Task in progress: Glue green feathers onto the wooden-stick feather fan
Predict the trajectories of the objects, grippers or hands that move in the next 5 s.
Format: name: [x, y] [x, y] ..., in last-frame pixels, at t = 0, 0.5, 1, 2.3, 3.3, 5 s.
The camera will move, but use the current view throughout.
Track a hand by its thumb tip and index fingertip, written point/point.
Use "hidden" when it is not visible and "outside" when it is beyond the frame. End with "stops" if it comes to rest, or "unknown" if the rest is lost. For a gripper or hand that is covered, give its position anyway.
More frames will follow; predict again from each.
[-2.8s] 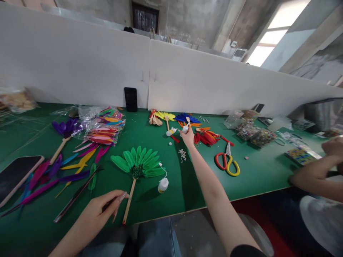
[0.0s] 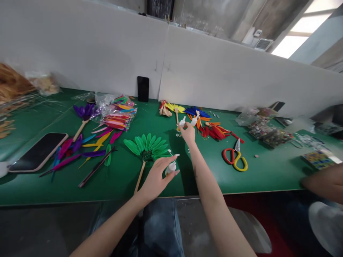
glue bottle with tethered cap: [171, 168] [171, 170] [158, 168] outside [151, 237] [138, 240]
small glue bottle with yellow label: [182, 124] [185, 120] hidden [169, 128] stops
left hand: [177, 171]/[178, 158] [175, 170]/[179, 162] [161, 163]/[167, 154] unknown
right hand: [178, 126]/[181, 125] [182, 120]/[186, 120] unknown

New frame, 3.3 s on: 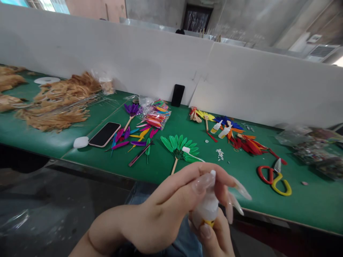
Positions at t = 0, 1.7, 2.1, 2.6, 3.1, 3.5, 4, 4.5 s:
glue bottle with tethered cap: [206, 207] [213, 195] [211, 195] [208, 198] [193, 178] [191, 169] [200, 178] [199, 178]
left hand: [210, 178]/[239, 193] [206, 171]/[224, 161] [184, 158]/[195, 157] [200, 173]/[192, 179] [188, 162]/[179, 171] [185, 153]/[174, 163] [190, 155]/[181, 169] [191, 162]/[177, 169]

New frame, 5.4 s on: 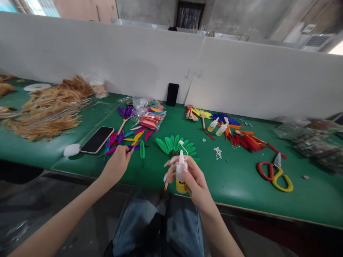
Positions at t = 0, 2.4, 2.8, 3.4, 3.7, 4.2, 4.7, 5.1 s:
glue bottle with tethered cap: [182, 176] [229, 231] [223, 205] [217, 182] [214, 187] [217, 189] [211, 194] [208, 194]
pink and black utility knife: [130, 149] hidden hidden [195, 186] [193, 189] [196, 192] [183, 159] [177, 158]
right hand: [184, 166]/[175, 164] outside/[205, 240] [218, 203]/[206, 227] [220, 186]/[197, 197] [217, 192]/[196, 199] [218, 192]/[199, 210] [228, 186]/[198, 204] [240, 181]/[197, 200]

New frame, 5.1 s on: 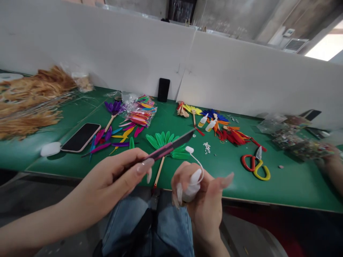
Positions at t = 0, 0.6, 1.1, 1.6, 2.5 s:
glue bottle with tethered cap: [192, 187] [184, 189] [194, 204] [201, 213] [206, 204]
pink and black utility knife: [161, 153] [183, 154] [171, 139] [147, 147] [146, 145]
left hand: [153, 165]/[146, 179] [177, 164]/[174, 178] [175, 157]/[171, 168] [149, 150]/[144, 160] [144, 150]/[141, 153]
right hand: [222, 173]/[181, 194] [211, 178]/[170, 187] [229, 180]/[187, 219] [215, 187]/[187, 237] [205, 171]/[206, 226]

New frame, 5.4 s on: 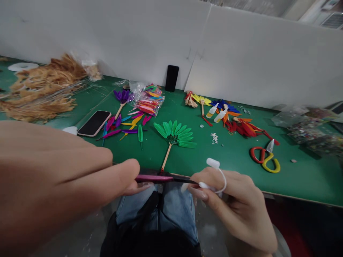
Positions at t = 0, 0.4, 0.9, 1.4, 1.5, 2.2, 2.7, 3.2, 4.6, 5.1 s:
glue bottle with tethered cap: [205, 187] [204, 181] [206, 182] [203, 184] [203, 183] [194, 183] [198, 166] [186, 137] [192, 120] [201, 123]
pink and black utility knife: hidden hidden hidden [167, 189] [172, 188] [123, 104] [159, 135] [166, 129] [177, 117] [186, 116]
right hand: [195, 190]/[188, 193] [193, 183]/[188, 188] [193, 183]/[187, 196] [194, 190]/[182, 188] [193, 190]/[183, 193] [186, 167]/[175, 174] [201, 145]/[184, 145] [194, 118]/[182, 112] [204, 103]/[182, 119] [204, 112]/[183, 115]

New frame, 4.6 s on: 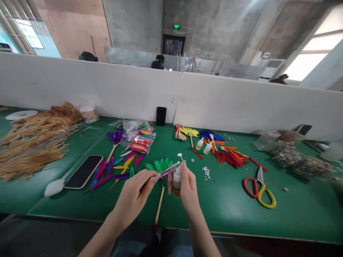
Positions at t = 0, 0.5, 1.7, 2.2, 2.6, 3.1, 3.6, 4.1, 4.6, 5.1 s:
glue bottle with tethered cap: [177, 179] [183, 187] [188, 184] [188, 182] [184, 188] [177, 182] [176, 173] [172, 173] [173, 176] [175, 179]
pink and black utility knife: [165, 173] [171, 178] [176, 186] [176, 185] [174, 179] [159, 170] [162, 180] [155, 172] [157, 175] [158, 177]
left hand: [155, 178]/[161, 179] [157, 184]/[163, 181] [163, 192]/[166, 188] [163, 190]/[165, 184] [164, 184]/[166, 181] [165, 179]/[159, 181] [174, 181]/[172, 174] [165, 174]/[169, 174] [167, 177]/[171, 176] [170, 181]/[172, 179]
right hand: [184, 163]/[169, 176] [184, 178]/[168, 177] [186, 183]/[178, 187] [185, 181]/[177, 184] [186, 174]/[178, 189] [184, 171]/[174, 160] [180, 168]/[178, 161] [182, 168]/[181, 160] [182, 168]/[181, 165] [204, 165]/[175, 169]

